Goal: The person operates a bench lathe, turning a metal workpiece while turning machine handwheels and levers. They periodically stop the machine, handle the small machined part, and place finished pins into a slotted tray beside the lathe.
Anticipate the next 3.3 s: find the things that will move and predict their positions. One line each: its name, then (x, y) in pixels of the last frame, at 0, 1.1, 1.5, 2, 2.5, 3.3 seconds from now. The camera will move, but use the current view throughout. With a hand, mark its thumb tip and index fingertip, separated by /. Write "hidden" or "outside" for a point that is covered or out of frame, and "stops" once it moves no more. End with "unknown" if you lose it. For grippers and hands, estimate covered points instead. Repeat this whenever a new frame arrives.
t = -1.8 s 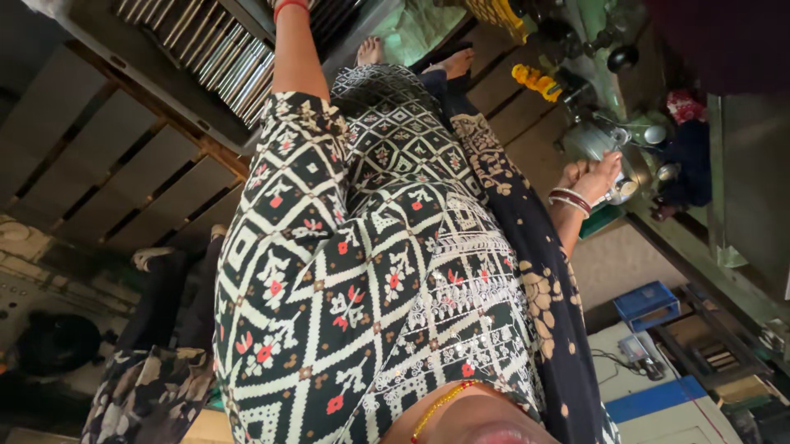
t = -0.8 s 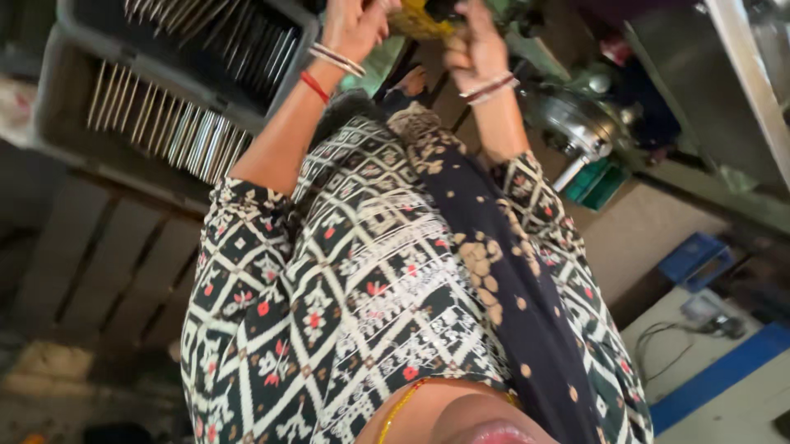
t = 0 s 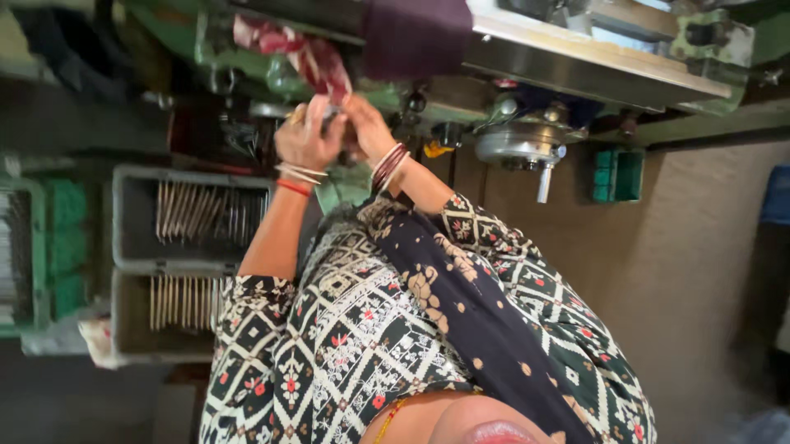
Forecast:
ring-shaped steel drive dog: (330, 115) (249, 164) (263, 139) outside outside hidden
steel pin: (327, 122) (249, 164) (263, 139) outside hidden hidden
small metal key: hidden (443, 134) (479, 84) outside outside outside
left hand: (341, 114)/(322, 93) (274, 141)/(254, 161) (290, 116)/(260, 136) outside outside unknown
right hand: (342, 92)/(337, 103) (435, 132)/(433, 140) (473, 88)/(466, 94) outside outside outside

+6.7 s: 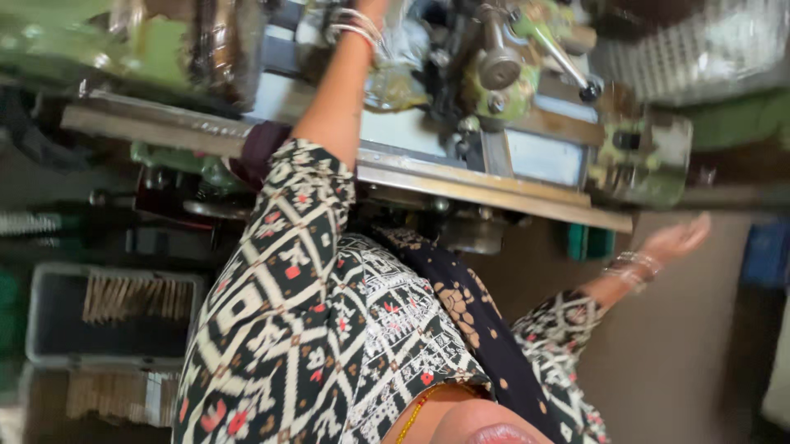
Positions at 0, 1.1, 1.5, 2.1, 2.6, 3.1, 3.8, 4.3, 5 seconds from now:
ring-shaped steel drive dog: hidden (254, 188) (259, 198) (284, 202) (439, 211) (472, 209) (385, 191) (267, 173) (256, 185)
steel pin: hidden (250, 196) (249, 214) (286, 211) hidden hidden hidden hidden hidden
steel pin: hidden hidden hidden hidden hidden hidden (117, 267) (263, 182) (246, 200)
left hand: (419, 23)/(408, 11) (261, 190)/(240, 180) (262, 206)/(240, 194) (295, 208)/(281, 204) unknown
right hand: (678, 211)/(698, 200) (306, 174)/(305, 181) (278, 182)/(281, 193) (297, 187)/(296, 189) (445, 214)/(438, 216) (485, 217)/(475, 221) (396, 195)/(389, 205) (281, 170)/(276, 185) (277, 162)/(275, 176)

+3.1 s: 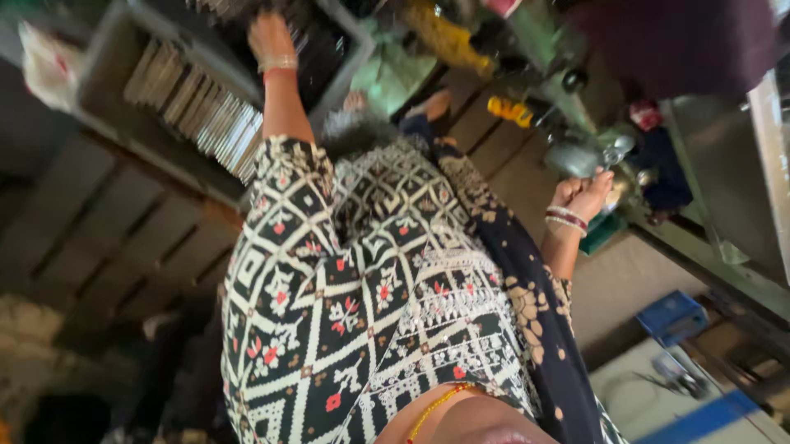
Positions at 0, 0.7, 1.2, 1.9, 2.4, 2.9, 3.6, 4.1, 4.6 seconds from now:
ring-shaped steel drive dog: (611, 157) (564, 82) outside outside (489, 23) outside outside outside outside
steel pin: hidden outside outside outside (487, 26) outside outside hidden hidden
small metal key: hidden hidden hidden hidden hidden (550, 96) (610, 103) (737, 114) outside
right hand: (617, 173)/(602, 169) (569, 93)/(553, 99) outside outside (498, 13)/(482, 59) (561, 89)/(550, 94) (603, 98)/(590, 103) outside outside

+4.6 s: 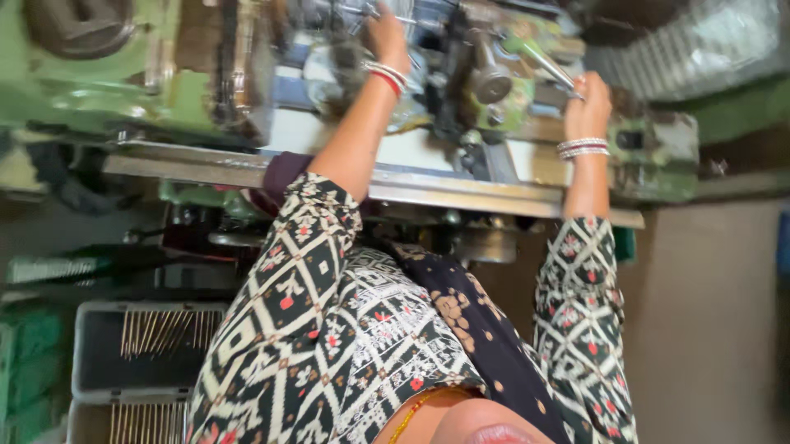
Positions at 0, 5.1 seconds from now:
ball-tipped tailstock lever: (549, 65) (576, 61)
left hand: outside/(390, 4) (116, 199)/(104, 200)
right hand: (583, 72)/(580, 75) (454, 239)/(450, 234)

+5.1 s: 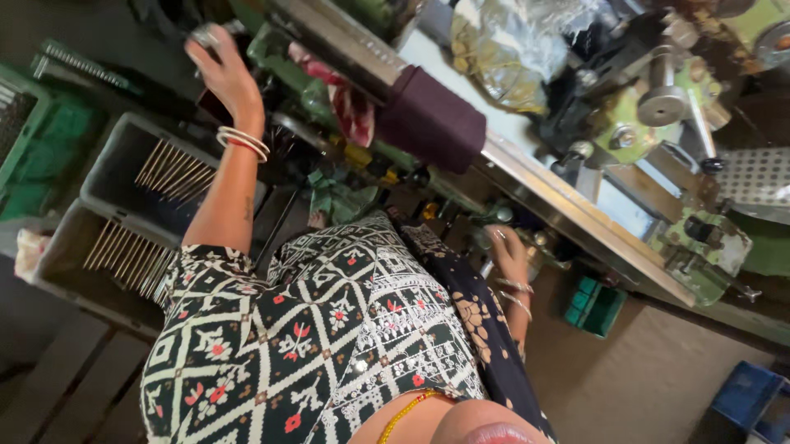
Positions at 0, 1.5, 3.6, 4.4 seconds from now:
ring-shaped steel drive dog: (207, 37) hidden (399, 176) (368, 140)
right hand: (492, 235)/(489, 228) (402, 156)/(401, 159) (403, 172)/(400, 177) (388, 129)/(383, 136)

